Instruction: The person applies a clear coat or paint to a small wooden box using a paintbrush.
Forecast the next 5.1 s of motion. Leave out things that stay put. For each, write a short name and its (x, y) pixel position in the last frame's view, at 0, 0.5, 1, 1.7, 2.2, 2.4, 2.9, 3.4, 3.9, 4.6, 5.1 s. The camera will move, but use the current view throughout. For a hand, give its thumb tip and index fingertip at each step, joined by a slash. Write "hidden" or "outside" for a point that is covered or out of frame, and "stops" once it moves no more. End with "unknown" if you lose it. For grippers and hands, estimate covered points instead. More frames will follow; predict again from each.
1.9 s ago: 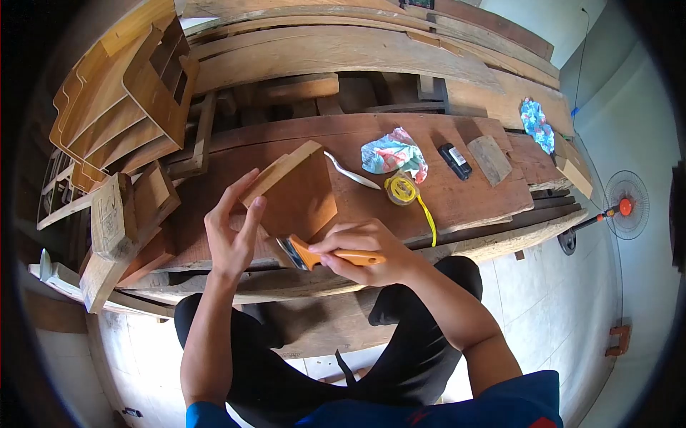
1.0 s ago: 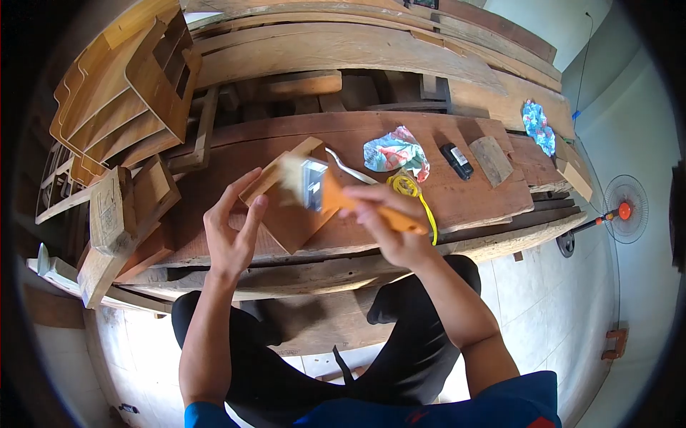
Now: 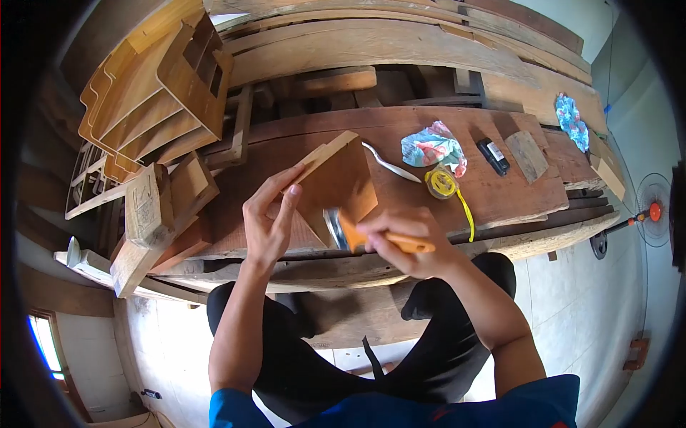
orange-handled paintbrush: (364, 234) (392, 188) (416, 169) (363, 247) (359, 231) (395, 188) (355, 240) (370, 212) (347, 241) (353, 247) (365, 216)
left hand: (298, 187)/(298, 170) (302, 189)/(302, 171) (299, 187)/(300, 169) (306, 192)/(309, 172) (305, 190)/(306, 171) (295, 187)/(297, 169) (292, 181)/(294, 166) (296, 188)/(301, 171) (283, 182)/(300, 166) (290, 183)/(307, 165) (293, 185)/(305, 167)
right hand: (378, 231)/(368, 223) (399, 198)/(395, 186) (409, 188)/(406, 171) (366, 251)/(359, 242) (368, 243)/(361, 239) (396, 198)/(396, 192) (360, 253)/(349, 241) (372, 234)/(366, 220) (360, 252)/(348, 236) (362, 250)/(350, 238) (365, 240)/(361, 225)

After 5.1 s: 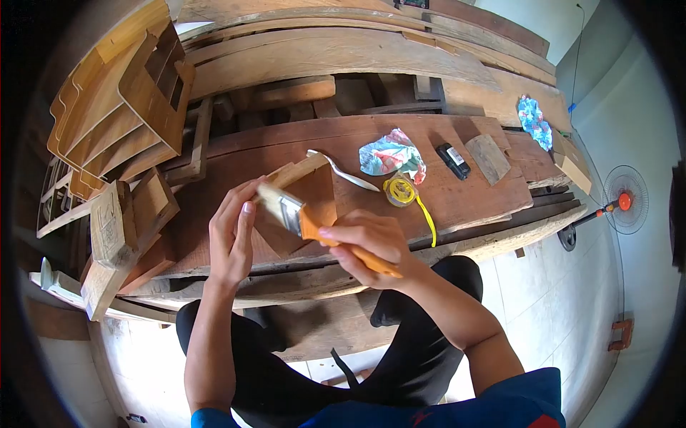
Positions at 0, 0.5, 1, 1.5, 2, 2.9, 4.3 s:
small wooden box: (296, 202) (291, 198) (288, 201) (287, 195) (284, 197) stops
orange-handled paintbrush: (320, 230) (306, 260) (328, 220) (310, 257) (320, 242) (345, 202) (328, 222)
left hand: (249, 201)/(261, 182) (242, 196)/(256, 177) stops
right hand: (323, 254)/(317, 239) (314, 268)/(304, 256) (333, 235)/(330, 223) (319, 272)/(311, 263) (325, 256)/(319, 246) (347, 219)/(344, 204) (339, 236)/(329, 223)

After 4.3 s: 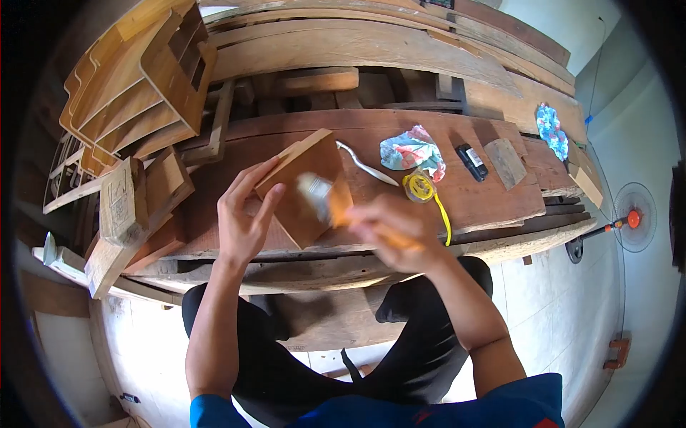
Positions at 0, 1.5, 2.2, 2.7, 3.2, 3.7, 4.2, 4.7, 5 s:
orange-handled paintbrush: (352, 212) (327, 251) (341, 236) (328, 268) (347, 246) (377, 207) (352, 227) (338, 259) (334, 240)
right hand: (361, 227)/(353, 212) (338, 263)/(328, 252) (338, 254)/(336, 241) (336, 274)/(334, 267) (349, 253)/(351, 249) (364, 220)/(366, 215) (348, 243)/(351, 239) (341, 263)/(334, 258) (342, 262)/(331, 254)

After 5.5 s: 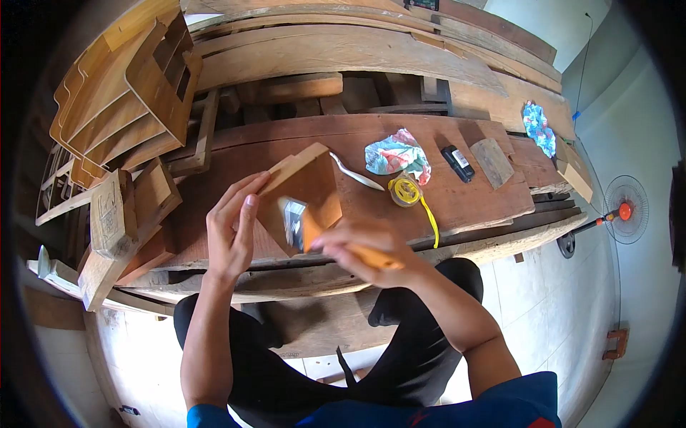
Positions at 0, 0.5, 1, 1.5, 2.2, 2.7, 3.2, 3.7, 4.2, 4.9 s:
orange-handled paintbrush: (325, 236) (312, 247) (325, 237) (316, 251) (312, 255) (353, 215) (333, 232) (316, 263) (358, 206) (321, 258)
left hand: (252, 193)/(265, 177) (251, 191)/(267, 175) (255, 197)/(266, 175) (261, 198)/(269, 175) (260, 199)/(269, 176) (276, 202)/(268, 174) (269, 197)/(262, 173) stops
right hand: (328, 259)/(315, 250) (321, 267)/(306, 260) (327, 261)/(314, 253) (327, 269)/(315, 263) (322, 277)/(305, 265) (349, 233)/(337, 221) (331, 257)/(318, 246) (325, 277)/(313, 271) (351, 227)/(342, 216) (329, 268)/(316, 263)

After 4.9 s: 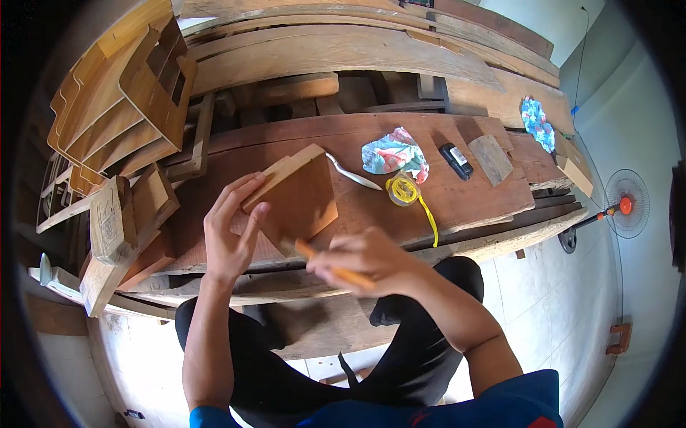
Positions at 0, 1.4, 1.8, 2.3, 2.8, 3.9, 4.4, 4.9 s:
orange-handled paintbrush: (318, 260) (367, 191) (327, 237) (342, 225) (351, 209) (331, 228) (329, 227) (308, 276)
right hand: (327, 270)/(314, 265) (344, 225)/(340, 208) (331, 257)/(320, 246) (332, 248)/(325, 239) (335, 236)/(331, 225) (328, 256)/(317, 246) (325, 257)/(312, 247) (318, 281)/(302, 274)

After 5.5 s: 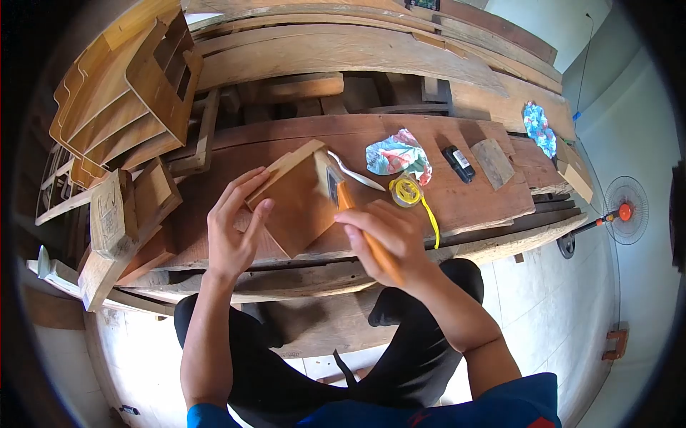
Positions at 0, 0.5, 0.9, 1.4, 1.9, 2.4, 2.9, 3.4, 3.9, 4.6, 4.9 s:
orange-handled paintbrush: (353, 211) (359, 200) (350, 222) (369, 201) (360, 209) (327, 239) (318, 261) (312, 272) (322, 254) (332, 225) (353, 209)
right hand: (338, 239)/(332, 226) (343, 233)/(339, 219) (344, 242)/(339, 238) (353, 225)/(348, 220) (346, 237)/(341, 232) (331, 260)/(324, 250) (325, 269)/(315, 264) (321, 282)/(309, 274) (329, 261)/(313, 256) (331, 254)/(323, 245) (337, 241)/(332, 233)

